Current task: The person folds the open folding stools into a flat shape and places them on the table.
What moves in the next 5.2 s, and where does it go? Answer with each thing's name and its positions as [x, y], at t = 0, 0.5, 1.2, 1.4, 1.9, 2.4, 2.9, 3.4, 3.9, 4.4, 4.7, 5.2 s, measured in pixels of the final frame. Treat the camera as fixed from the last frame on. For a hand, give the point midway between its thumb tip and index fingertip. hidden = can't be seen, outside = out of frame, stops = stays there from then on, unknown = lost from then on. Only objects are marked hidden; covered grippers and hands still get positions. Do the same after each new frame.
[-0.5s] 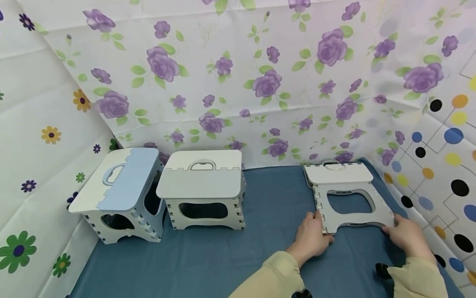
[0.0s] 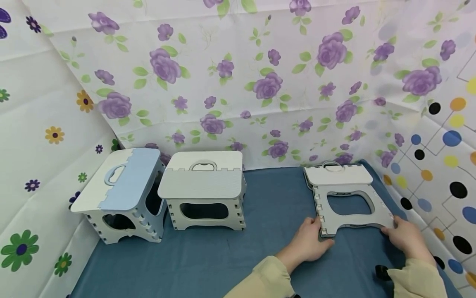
left hand: [322, 225] [296, 213] [199, 188] [179, 186] [162, 188] [166, 190] [177, 199] [179, 201] [180, 204] [184, 205] [187, 207] [187, 209]

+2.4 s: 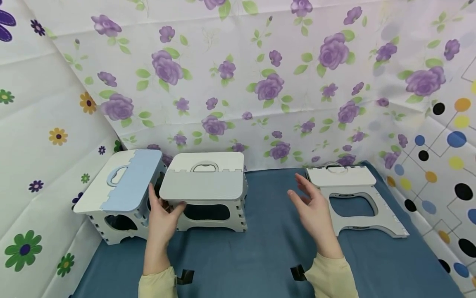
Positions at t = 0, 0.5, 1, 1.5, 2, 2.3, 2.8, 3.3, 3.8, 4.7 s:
white and grey folding stool: [205, 190] [205, 190] [204, 190] [206, 191] [207, 191] [207, 191] [208, 191] [226, 191] [246, 192] [257, 191]
left hand: [167, 191] [179, 201] [181, 202] [182, 205] [185, 206] [188, 208] [189, 211] [204, 212] [221, 208] [234, 209]
right hand: [288, 181] [287, 182] [283, 185] [282, 187] [281, 189] [279, 190] [271, 199] [267, 202] [268, 210] [276, 210]

